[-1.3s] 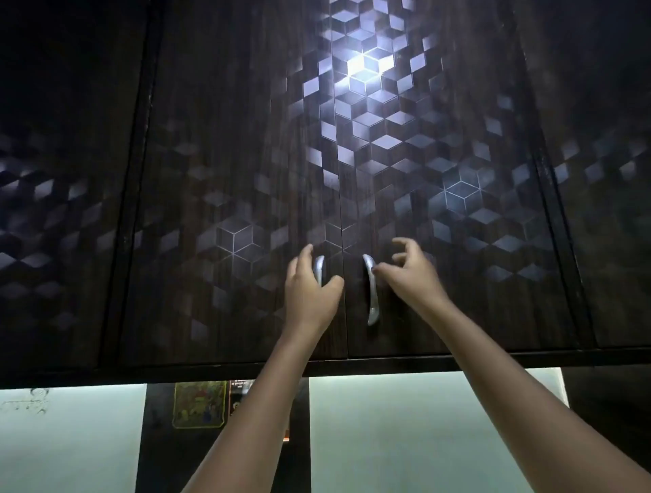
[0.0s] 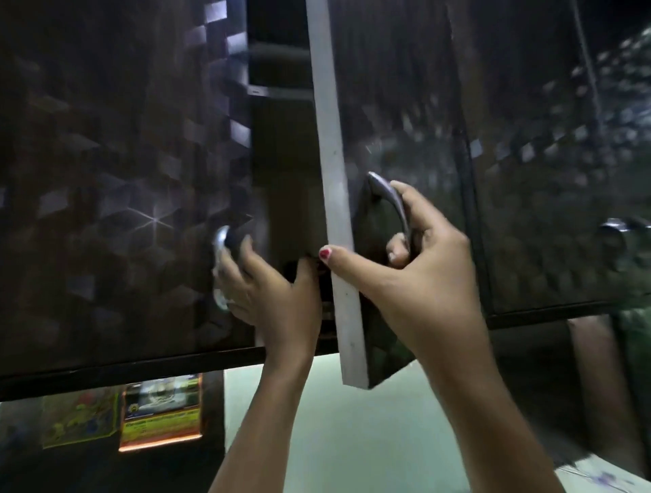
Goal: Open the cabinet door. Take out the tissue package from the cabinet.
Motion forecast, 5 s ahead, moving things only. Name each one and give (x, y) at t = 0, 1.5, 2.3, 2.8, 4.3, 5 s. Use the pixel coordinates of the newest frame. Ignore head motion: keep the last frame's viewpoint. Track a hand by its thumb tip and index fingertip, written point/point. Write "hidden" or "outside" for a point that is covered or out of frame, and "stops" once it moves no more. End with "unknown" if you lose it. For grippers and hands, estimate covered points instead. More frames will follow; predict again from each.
dark patterned cabinet door, right-hinged: (392, 183) outside (448, 167) stops
dark patterned cabinet door, left-hinged: (122, 183) hidden (71, 150) outside outside hidden
Dove plastic tissue package: hidden (330, 312) (330, 312) (330, 312) (330, 312) (316, 314)
left hand: (321, 243)/(270, 223) outside (227, 269)/(221, 255) (60, 206)/(75, 237) outside (290, 309)/(279, 289)
right hand: (334, 246)/(378, 170) outside (226, 296)/(229, 276) (81, 329)/(83, 291) (114, 285)/(96, 269) (339, 292)/(351, 279)

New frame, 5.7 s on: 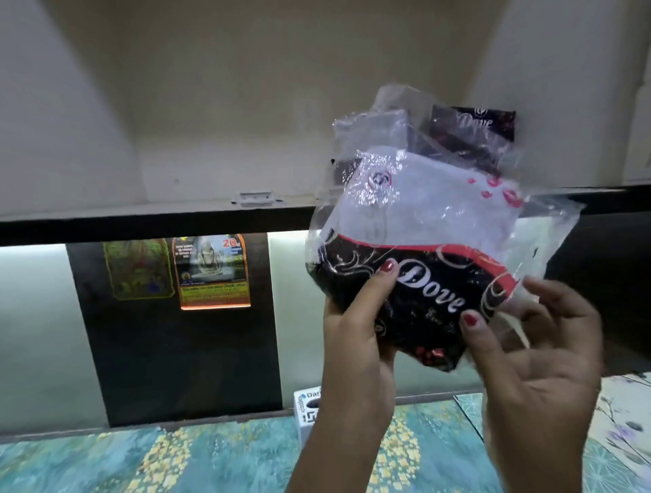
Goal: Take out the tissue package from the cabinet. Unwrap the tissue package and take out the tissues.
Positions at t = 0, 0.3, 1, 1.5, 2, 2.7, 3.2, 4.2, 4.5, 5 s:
Dove plastic tissue package: (417, 259) (403, 356) (380, 463) outside (336, 456) (326, 451) stops
stack of white tissues: (422, 219) (425, 335) (386, 453) (392, 491) (375, 482) stops
white tissue box with stickers: (308, 412) (308, 412) (308, 412) (308, 412) (308, 412) (327, 407) (351, 414) (343, 486) outside (321, 453)
square tissue box base tray: hidden hidden hidden hidden hidden hidden (372, 440) outside outside (375, 491)
left hand: (406, 279)/(388, 250) (390, 378)/(374, 346) (336, 484)/(343, 483) outside (326, 482)/(314, 490) (329, 432)/(325, 415) (348, 489)/(344, 437) outside outside outside
right hand: (462, 314)/(536, 284) (448, 365)/(487, 342) outside/(388, 448) outside outside (396, 463)/(410, 448) (366, 439)/(367, 405) outside/(353, 461) outside/(354, 473) (387, 482)/(364, 458)

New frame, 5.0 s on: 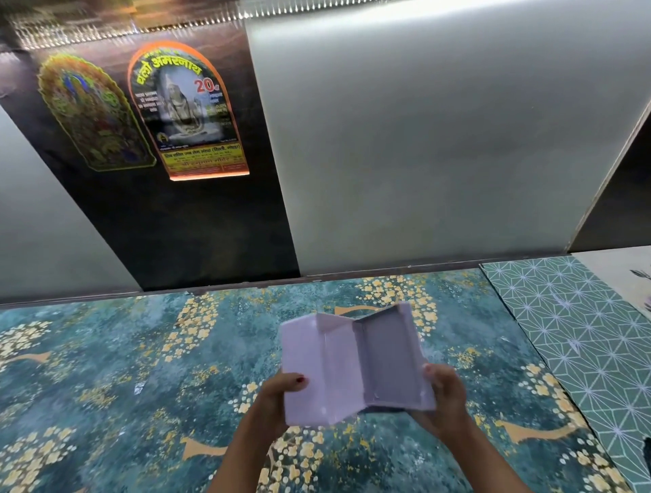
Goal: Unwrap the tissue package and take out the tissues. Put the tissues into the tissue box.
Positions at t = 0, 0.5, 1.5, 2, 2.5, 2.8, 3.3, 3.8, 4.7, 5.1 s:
stack of white tissues: (398, 362) (398, 362) (391, 358) (274, 387) (281, 389) (284, 391) (286, 400) (289, 399) (312, 431) hidden
white tissue box with stickers: (320, 368) (286, 406) (268, 402) (268, 402) (268, 402) (268, 402) (268, 402) (273, 390) (285, 417) (286, 418)
square tissue box base tray: (392, 359) (477, 412) (479, 414) (479, 414) (479, 414) (479, 414) (479, 414) (479, 414) (310, 378) (312, 403)
left hand: (309, 408)/(331, 370) (251, 413)/(270, 414) (381, 364)/(374, 355) (266, 392)/(265, 401) (285, 399)/(283, 355) (281, 414)/(289, 369) (286, 418)/(289, 377) (274, 390)/(278, 376) (266, 387)/(274, 383) (278, 381)/(277, 372)
right hand: (406, 354)/(382, 328) (480, 385)/(482, 392) (394, 358)/(418, 333) (305, 388)/(307, 366) (298, 390)/(296, 351) (298, 406)/(297, 367) (299, 414)/(301, 376) (408, 376)/(405, 373) (336, 377)/(329, 371) (331, 405)/(337, 420)

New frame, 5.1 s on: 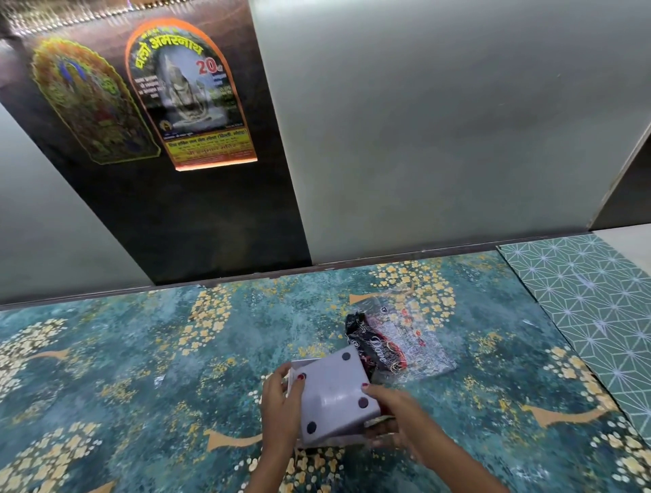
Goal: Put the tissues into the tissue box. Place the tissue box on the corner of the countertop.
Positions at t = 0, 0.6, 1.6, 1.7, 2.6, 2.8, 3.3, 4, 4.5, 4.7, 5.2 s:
white tissue box with stickers: (330, 422) (329, 423) (322, 417) (322, 417) (304, 352) (292, 337) (323, 302) (341, 274) (349, 267) stops
square tissue box base tray: (335, 394) (327, 395) (327, 401) (327, 402) (284, 354) hidden hidden hidden hidden hidden hidden
left hand: (299, 373)/(297, 364) (294, 390)/(292, 372) (296, 388)/(290, 374) (298, 388)/(291, 375) (272, 342)/(305, 342) (262, 328)/(315, 320) (288, 312)/(303, 307) (332, 317)/(339, 307) (326, 314)/(332, 311) (328, 313)/(333, 310) (333, 328)/(337, 323)
right hand: (356, 397)/(362, 412) (350, 400)/(367, 414) (351, 400)/(363, 401) (351, 399)/(360, 387) (335, 335)/(322, 319) (319, 322)/(307, 309) (331, 299)/(348, 304) (348, 298)/(356, 291) (351, 325)/(335, 291) (337, 317)/(325, 291) (367, 337)/(378, 303)

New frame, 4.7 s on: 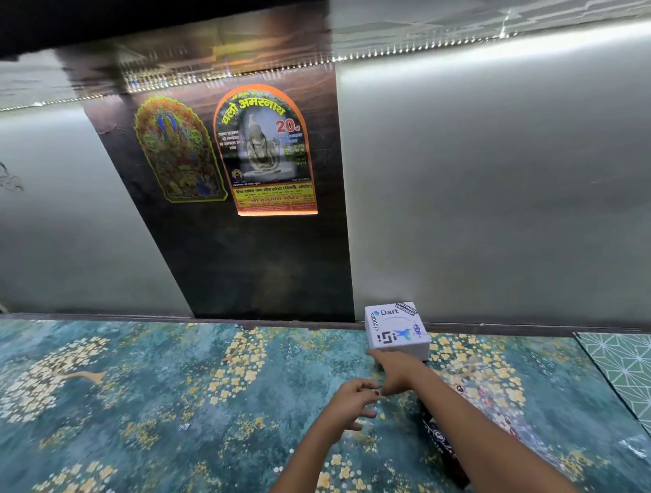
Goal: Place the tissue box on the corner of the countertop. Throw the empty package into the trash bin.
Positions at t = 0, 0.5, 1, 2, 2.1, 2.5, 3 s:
Dove plastic tissue package: (473, 419) (473, 419) outside hidden hidden hidden hidden
left hand: (375, 391)/(380, 387) (380, 411)/(384, 405) outside unknown
right hand: (381, 391)/(369, 357) (418, 428)/(432, 386) outside unknown

